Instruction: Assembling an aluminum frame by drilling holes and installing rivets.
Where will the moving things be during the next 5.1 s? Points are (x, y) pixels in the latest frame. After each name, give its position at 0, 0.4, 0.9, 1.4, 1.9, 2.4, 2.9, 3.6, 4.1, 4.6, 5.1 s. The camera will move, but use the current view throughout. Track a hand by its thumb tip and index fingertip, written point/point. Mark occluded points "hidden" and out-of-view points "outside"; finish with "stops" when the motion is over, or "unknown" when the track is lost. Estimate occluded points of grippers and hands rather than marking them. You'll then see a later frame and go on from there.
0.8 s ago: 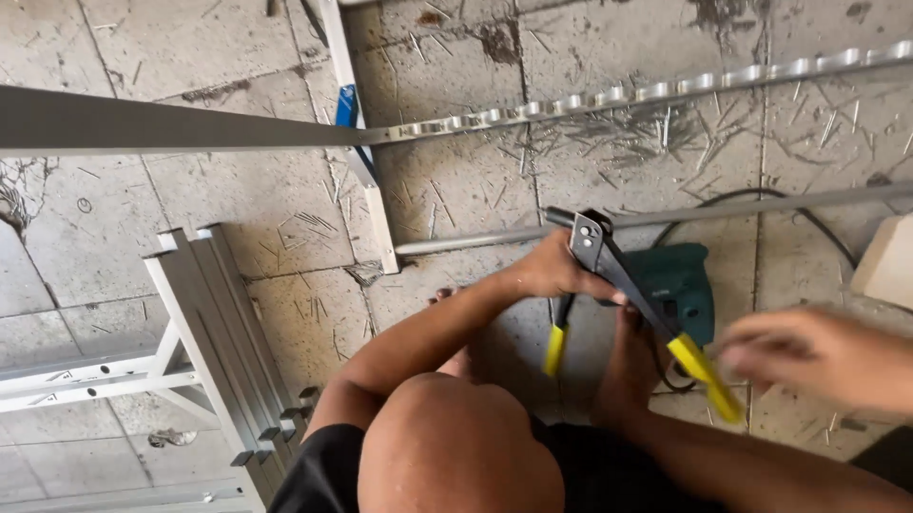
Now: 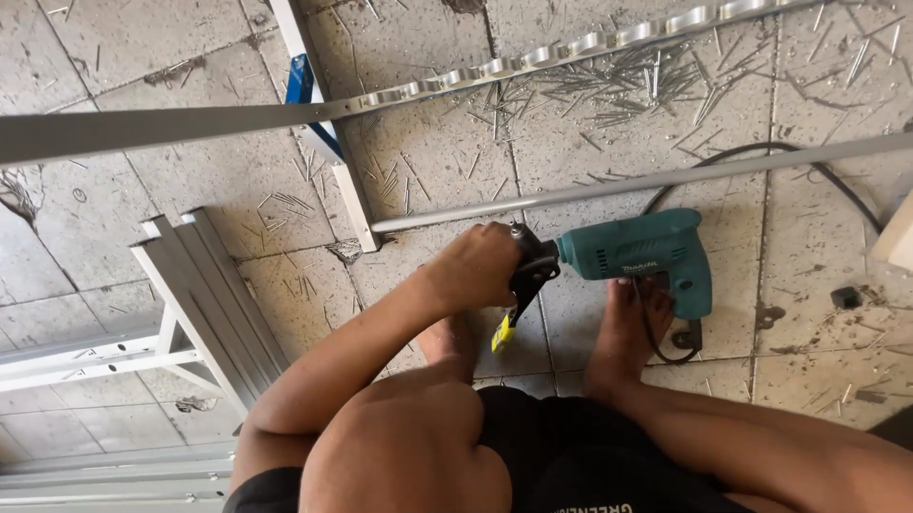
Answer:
black hand riveter with yellow grips: (529, 276) (522, 266) (534, 268) (548, 267) (522, 183) (440, 161) (433, 156) (435, 142) (425, 171) (407, 163) (424, 160)
small silver blind rivet: hidden hidden hidden (521, 237) (448, 159) hidden hidden hidden hidden hidden hidden
left hand: (511, 293)/(503, 265) (510, 284)/(502, 251) (523, 277)/(515, 264) (527, 264)/(521, 260) (533, 236)/(498, 181) (406, 88)/(426, 116) (385, 88)/(420, 115) (372, 91)/(415, 110) (382, 89)/(417, 116) (372, 88)/(395, 112) (366, 94)/(406, 121)
right hand: (612, 288)/(619, 287) (610, 277)/(617, 277) (601, 271)/(612, 261) (524, 237)/(515, 225) (549, 222)/(544, 208) (442, 215)/(458, 225) (435, 209)/(446, 216) (449, 197)/(473, 197) (415, 228)/(432, 225) (426, 212)/(447, 209) (443, 239)/(462, 224)

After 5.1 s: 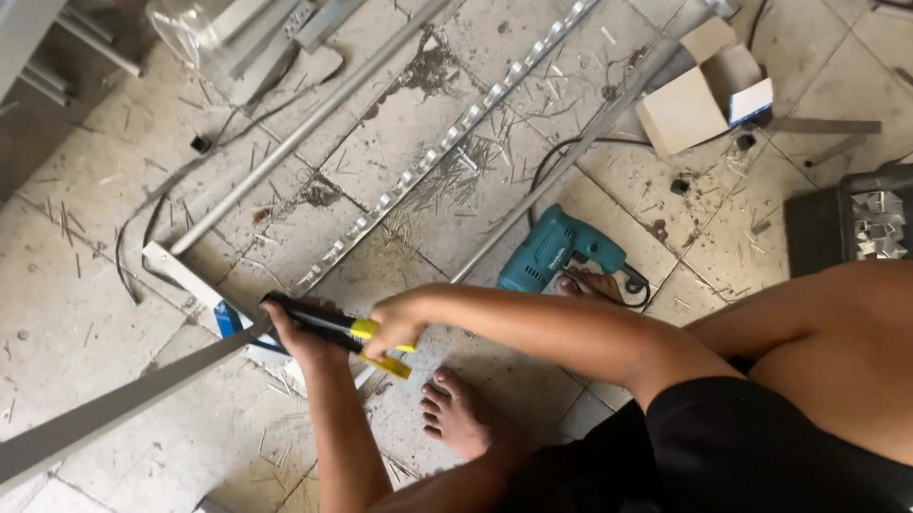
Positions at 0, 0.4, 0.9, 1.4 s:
black hand riveter with yellow grips: (330, 325) (322, 329) (333, 321) (407, 288)
left hand: (258, 306)/(300, 307) (256, 303)/(297, 312) (267, 301)/(305, 307) (361, 279)/(376, 286)
right hand: (379, 372)/(391, 353) (375, 382)/(386, 352) (374, 373)/(388, 350) (499, 317)/(495, 313)

